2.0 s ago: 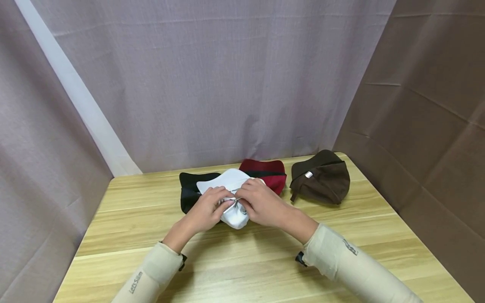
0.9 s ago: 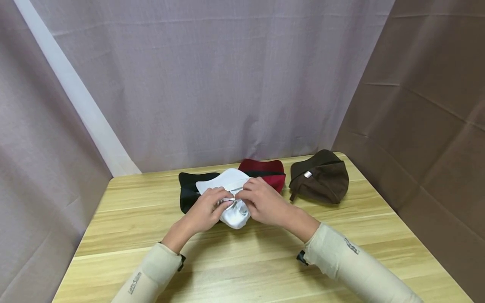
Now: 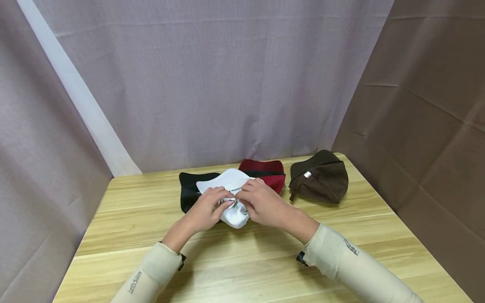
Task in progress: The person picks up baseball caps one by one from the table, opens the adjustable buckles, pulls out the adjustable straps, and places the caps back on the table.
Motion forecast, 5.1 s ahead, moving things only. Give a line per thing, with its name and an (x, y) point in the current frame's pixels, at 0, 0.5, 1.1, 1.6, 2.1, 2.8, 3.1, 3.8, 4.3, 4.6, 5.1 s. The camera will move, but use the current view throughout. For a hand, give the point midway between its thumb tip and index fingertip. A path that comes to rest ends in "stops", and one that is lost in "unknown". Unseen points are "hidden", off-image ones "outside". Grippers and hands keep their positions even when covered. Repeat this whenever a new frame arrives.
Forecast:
left hand: (242, 202) (242, 203) (243, 202) (243, 202) (242, 203) (239, 202) (239, 204) (212, 193) (221, 197) (221, 188) (210, 179)
right hand: (247, 200) (249, 200) (246, 201) (247, 201) (249, 200) (249, 200) (250, 201) (254, 202) (255, 201) (256, 197) (266, 174)

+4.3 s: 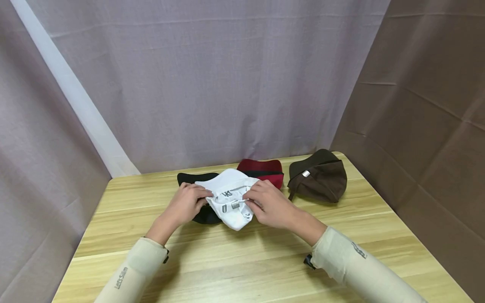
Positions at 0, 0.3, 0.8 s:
white baseball cap: (230, 196) (232, 195) (226, 187)
left hand: (219, 197) (219, 188) (207, 180)
right hand: (253, 201) (254, 197) (264, 174)

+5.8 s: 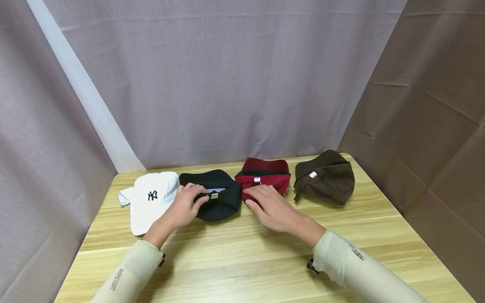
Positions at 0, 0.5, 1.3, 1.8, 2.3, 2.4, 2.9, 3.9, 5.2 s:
right hand: (252, 196) (245, 198) (226, 196) (226, 198) (229, 198) (230, 197) (229, 195) (228, 200) (230, 201)

